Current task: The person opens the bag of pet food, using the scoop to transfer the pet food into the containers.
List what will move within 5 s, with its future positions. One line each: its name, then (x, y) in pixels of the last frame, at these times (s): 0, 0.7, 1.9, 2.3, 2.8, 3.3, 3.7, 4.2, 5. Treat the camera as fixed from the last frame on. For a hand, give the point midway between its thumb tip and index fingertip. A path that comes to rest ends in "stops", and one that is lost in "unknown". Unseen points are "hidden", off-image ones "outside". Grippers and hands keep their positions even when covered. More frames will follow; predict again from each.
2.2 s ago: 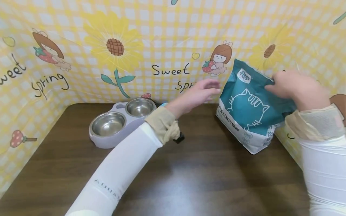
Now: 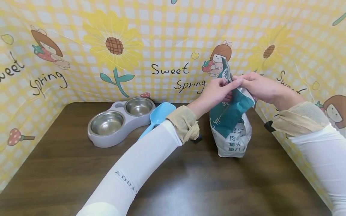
left hand: (230, 86) (235, 93) (222, 96) (224, 94) (219, 87) (217, 89) (216, 91) (214, 93) (210, 93)
right hand: (224, 86) (233, 89) (250, 92) (240, 89) (233, 84) (238, 81) (238, 82) (238, 81) (252, 80)

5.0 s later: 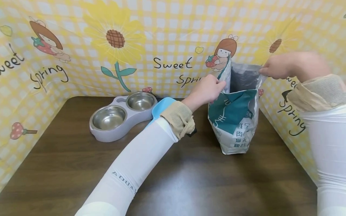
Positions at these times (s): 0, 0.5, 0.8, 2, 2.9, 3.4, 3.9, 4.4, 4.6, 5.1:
teal and white pet food bag: (235, 108) (234, 108) (235, 108) (231, 106) (232, 105) (240, 102) (226, 111) (222, 112) stops
left hand: (214, 90) (214, 88) (221, 78) (204, 71) (201, 74) (202, 87) (191, 105) (186, 112) (184, 116) (185, 119)

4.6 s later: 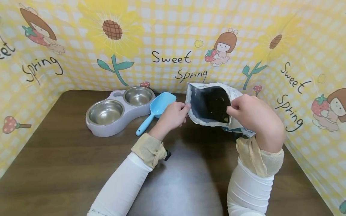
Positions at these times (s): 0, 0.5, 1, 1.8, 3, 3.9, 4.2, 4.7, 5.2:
light blue plastic scoop: (158, 109) (158, 109) (158, 109) (158, 109) (161, 112) (161, 115) (160, 114) (158, 114) (156, 108)
left hand: (183, 112) (184, 114) (174, 114) (140, 123) (142, 127) (142, 121) (143, 119) (141, 118) (137, 111)
right hand: (232, 111) (229, 112) (231, 110) (230, 111) (229, 113) (228, 114) (224, 117) (213, 123) (219, 117)

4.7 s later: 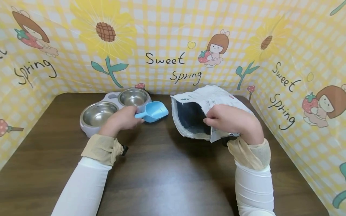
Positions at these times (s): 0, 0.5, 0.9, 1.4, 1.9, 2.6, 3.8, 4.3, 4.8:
light blue plastic scoop: (150, 113) (147, 106) (142, 101) (158, 114) (178, 113) (187, 109) (191, 109) (193, 115) (195, 117)
left hand: (136, 119) (131, 112) (122, 109) (133, 118) (155, 118) (169, 115) (176, 115) (181, 120) (182, 121)
right hand: (207, 122) (212, 116) (214, 114) (214, 114) (214, 114) (211, 116) stops

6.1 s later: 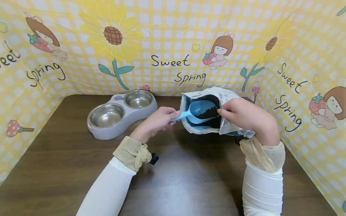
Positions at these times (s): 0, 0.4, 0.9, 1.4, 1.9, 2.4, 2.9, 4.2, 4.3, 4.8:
light blue plastic scoop: (197, 113) (195, 111) (193, 110) (187, 111) (178, 111) (164, 106) (148, 96) (129, 97) stops
scoopful of brown kibble: (208, 113) (203, 112) (201, 111) (196, 114) (187, 114) (172, 108) (157, 95) (134, 97) stops
left hand: (174, 116) (170, 115) (167, 113) (159, 112) (148, 111) (133, 107) (124, 102) (109, 103) (109, 103) (113, 100)

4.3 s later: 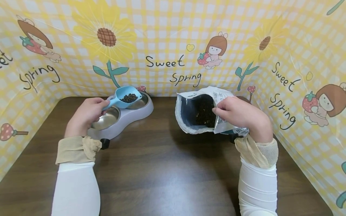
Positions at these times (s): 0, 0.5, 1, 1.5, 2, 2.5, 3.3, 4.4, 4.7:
scoopful of brown kibble: (129, 98) (129, 99) (129, 99) (131, 99) (131, 100) (133, 101) (135, 103) stops
left hand: (104, 105) (108, 101) (108, 101) (110, 101) (111, 100) stops

